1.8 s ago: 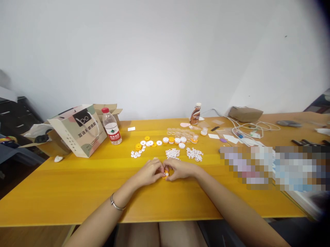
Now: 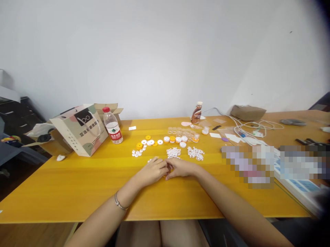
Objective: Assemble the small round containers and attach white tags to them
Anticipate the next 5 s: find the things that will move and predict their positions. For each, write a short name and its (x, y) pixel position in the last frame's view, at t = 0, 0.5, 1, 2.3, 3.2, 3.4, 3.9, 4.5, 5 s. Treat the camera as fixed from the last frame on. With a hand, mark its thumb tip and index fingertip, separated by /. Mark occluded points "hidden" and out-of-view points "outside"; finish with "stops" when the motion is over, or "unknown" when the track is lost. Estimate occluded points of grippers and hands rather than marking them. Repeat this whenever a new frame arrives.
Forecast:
orange round lid: (166, 176) hidden hidden (164, 172) (167, 172) (165, 173) (165, 172) (166, 159) (157, 152)
left hand: (167, 173)/(167, 173) (168, 173)/(166, 174) (167, 172)/(165, 172) (156, 163)/(153, 164) (165, 172)/(163, 173) (163, 168)/(162, 168) (155, 156)/(154, 157) (159, 160)/(164, 157) (154, 155)/(156, 154)
right hand: (167, 179)/(167, 171) (167, 179)/(167, 171) (168, 178)/(167, 171) (168, 179)/(164, 170) (167, 179)/(166, 171) (168, 179)/(166, 171) (169, 178)/(165, 171) (166, 164)/(164, 157) (165, 157)/(163, 151)

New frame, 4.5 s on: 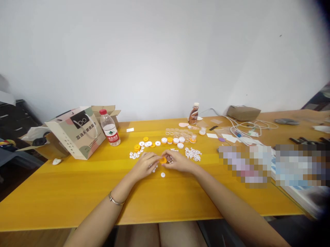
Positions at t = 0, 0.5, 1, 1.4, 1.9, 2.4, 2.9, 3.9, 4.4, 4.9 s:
orange round lid: (163, 161) (154, 153) (128, 148) (132, 147) stops
round container with orange top: (193, 139) (193, 139) (193, 139) (193, 139) (194, 139) (195, 135) (170, 151) (156, 166) stops
left hand: (157, 162)/(162, 158) (152, 156)/(153, 155) (127, 149)/(127, 149) (130, 147)/(132, 147) (152, 161)/(154, 160) (162, 172)/(164, 174) (141, 155)/(140, 157) (160, 169)/(160, 169) (160, 170)/(158, 169) (159, 170)/(157, 170)
right hand: (163, 165)/(162, 159) (163, 158)/(161, 152) (167, 151)/(165, 150) (169, 149)/(167, 148) (194, 139)/(194, 133) (191, 135)/(194, 129) (167, 153)/(170, 149) (158, 164)/(158, 161) (160, 165)/(159, 157) (160, 167)/(159, 158)

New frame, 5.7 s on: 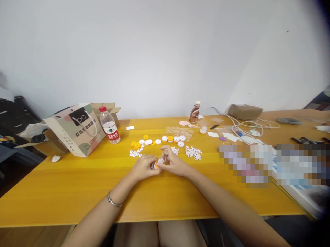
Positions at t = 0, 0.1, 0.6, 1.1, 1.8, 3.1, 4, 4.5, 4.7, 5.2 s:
round container with orange top: (156, 165) (157, 165) (157, 163) (157, 164) (159, 165) (163, 180) stops
clear plastic cap: (162, 159) (163, 159) (178, 139) (197, 139) hidden hidden hidden hidden hidden hidden
small white tag: hidden hidden (160, 160) (160, 162) (162, 162) (166, 153) (158, 156) (159, 157) (160, 158) (160, 160)
left hand: (158, 168)/(158, 167) (159, 168)/(158, 167) (160, 167)/(156, 166) (161, 168)/(157, 167) (161, 169)/(158, 167) (166, 182)/(164, 176) (159, 160)/(159, 154) (158, 158)/(158, 158) stops
right hand: (160, 165)/(160, 153) (159, 164)/(160, 154) (177, 140)/(180, 135) (194, 139)/(198, 137) (169, 151)/(169, 150) (164, 157)/(165, 153) (160, 159)/(159, 154) (161, 157)/(159, 156) (161, 158)/(161, 158) (161, 158)/(162, 159)

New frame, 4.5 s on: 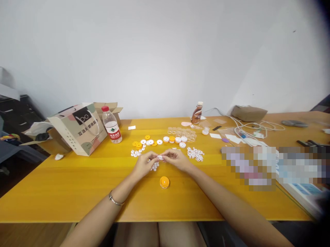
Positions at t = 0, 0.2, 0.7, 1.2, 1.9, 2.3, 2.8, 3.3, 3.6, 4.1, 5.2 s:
left hand: (159, 158)/(159, 159) (159, 159)/(160, 160) (160, 160)/(159, 161) (161, 161)/(160, 161) (161, 159)/(159, 160) (161, 164)/(165, 158) (159, 161)/(162, 155) (156, 158)/(158, 155) (157, 158)/(156, 158) (161, 163)/(154, 164) (159, 159)/(156, 158)
right hand: (162, 158)/(160, 157) (163, 158)/(162, 159) (162, 159)/(163, 159) (163, 160)/(163, 160) (161, 160)/(161, 157) (161, 159)/(164, 158) (163, 155)/(166, 156) (171, 146)/(173, 148) (174, 148)/(174, 150) (172, 155)/(174, 154) (164, 155)/(165, 157)

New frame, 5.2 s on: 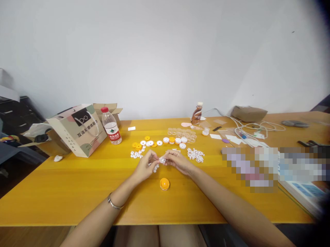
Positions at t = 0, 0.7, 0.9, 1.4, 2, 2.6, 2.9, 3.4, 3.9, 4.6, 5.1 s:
round container with orange top: (164, 184) (164, 184) (164, 184) (164, 184) (164, 184) (164, 184) (165, 183) (165, 181) (164, 178) (160, 176) (159, 169)
left hand: (159, 161)/(156, 159) (161, 165)/(164, 158) (159, 163)/(160, 157) (158, 162)/(160, 156) (159, 162)/(162, 156) (160, 163)/(161, 157) (166, 191)/(167, 172) (166, 190)/(166, 178) (167, 188)/(162, 177) (167, 187)/(166, 175) (167, 180)/(162, 162)
right hand: (164, 156)/(165, 159) (161, 159)/(164, 158) (161, 159)/(164, 158) (174, 155)/(174, 156) (174, 155)/(176, 155) (179, 147)/(179, 148) (198, 150)/(197, 150) (175, 162)/(178, 160) (168, 184)/(171, 179) (168, 186)/(168, 177) (159, 167)/(161, 165)

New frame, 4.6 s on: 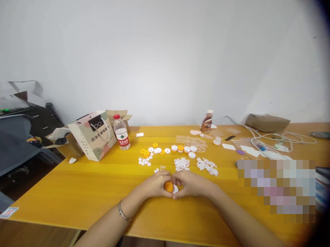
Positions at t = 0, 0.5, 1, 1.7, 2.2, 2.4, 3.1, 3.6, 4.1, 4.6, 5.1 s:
round container with orange top: (169, 187) (167, 179) (197, 151) (192, 154) stops
left hand: (176, 199)/(174, 186) (176, 191)/(171, 171) (164, 169)/(168, 163) (171, 178)/(174, 175) (171, 192)/(175, 189) (171, 191)/(175, 191) (171, 187)/(171, 187) (159, 169)/(161, 171) (159, 175)/(162, 177) (173, 190)/(175, 190) (174, 190)/(172, 190)
right hand: (177, 198)/(177, 188) (168, 176)/(169, 174) (197, 149)/(198, 149) (194, 151)/(196, 152) (178, 175)/(180, 172) (177, 203)/(175, 186) (176, 195)/(172, 186) (175, 197)/(172, 184) (176, 197)/(172, 185) stops

